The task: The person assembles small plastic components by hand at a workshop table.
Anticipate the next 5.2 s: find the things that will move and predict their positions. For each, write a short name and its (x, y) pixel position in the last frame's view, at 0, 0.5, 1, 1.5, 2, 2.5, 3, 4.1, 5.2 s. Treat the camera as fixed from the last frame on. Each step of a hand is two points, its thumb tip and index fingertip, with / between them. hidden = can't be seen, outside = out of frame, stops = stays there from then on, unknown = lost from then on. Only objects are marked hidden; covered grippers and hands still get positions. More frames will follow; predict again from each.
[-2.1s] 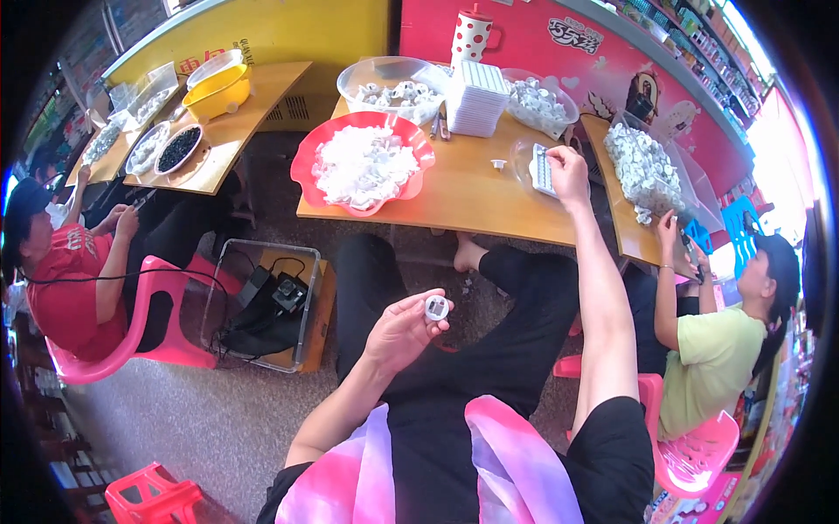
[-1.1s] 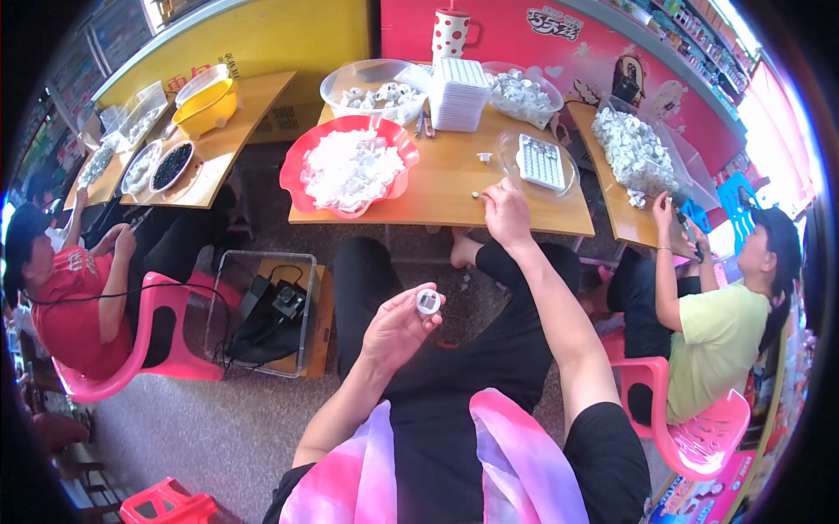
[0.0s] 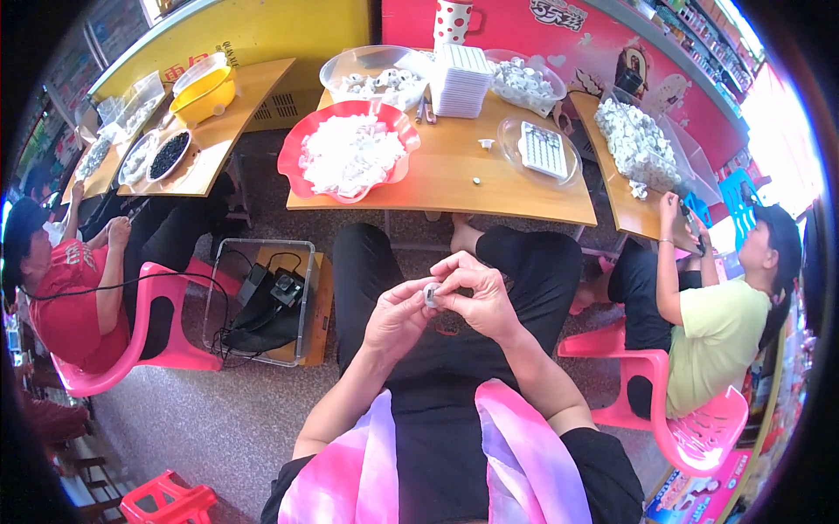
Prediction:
round white plastic LED housing: (431, 295) (429, 289) (423, 290) (427, 291) (430, 297) (425, 299) (419, 299) (415, 299) (373, 309)
small silver button battery: (476, 181) (476, 181) (478, 180) (434, 286) hidden hidden hidden hidden hidden
left hand: (416, 293)/(431, 278) (412, 288)/(429, 275) (406, 287)/(425, 274) (412, 289)/(428, 275) (418, 293)/(433, 282) (425, 303)/(435, 288) (419, 296)/(429, 291) (413, 298)/(427, 291) (363, 311)/(381, 292)
right hand: (437, 298)/(440, 295) (484, 216)/(482, 220) (482, 178)/(482, 178) (443, 289)/(443, 287) (441, 302)/(441, 297) (434, 308)/(438, 303) (433, 307)/(437, 305) (431, 306)/(432, 298) (377, 144)/(376, 144)

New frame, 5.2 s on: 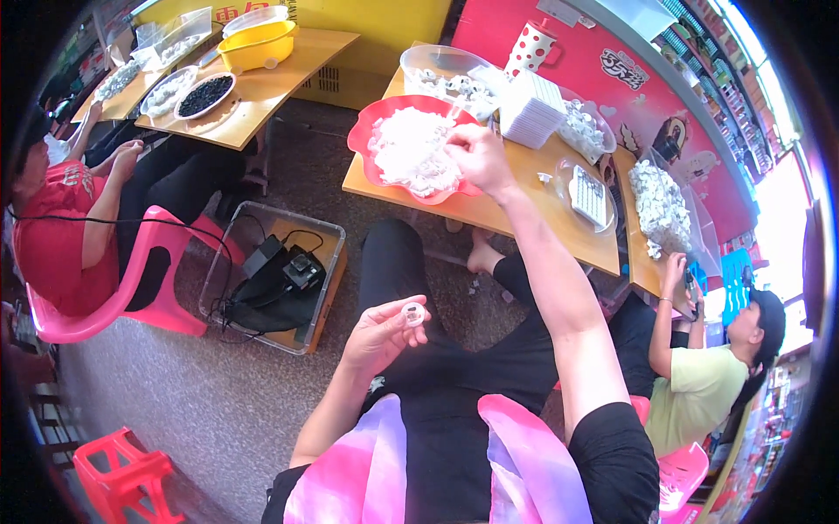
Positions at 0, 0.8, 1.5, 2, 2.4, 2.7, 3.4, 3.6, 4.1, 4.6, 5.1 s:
round white plastic LED housing: (413, 314) (468, 311) (473, 313) (466, 310) (475, 320) stops
small white plastic cap: (446, 144) (510, 207) (512, 214) (503, 269) (481, 320) stops
left hand: (403, 316)/(423, 299) (455, 305)/(474, 299) (460, 304)/(478, 301) (452, 303)/(468, 298) (463, 312)/(480, 307) (459, 311)/(475, 306) (473, 317)/(482, 310) stops
right hand: (448, 149)/(446, 148) (523, 211)/(517, 200) (517, 219)/(518, 219) (506, 278)/(514, 275) (487, 332)/(490, 325) (483, 332)/(485, 327) (482, 324)/(486, 307) (485, 320)/(484, 309) (486, 317)/(484, 317) (485, 318)/(485, 323) (486, 322)/(482, 312)

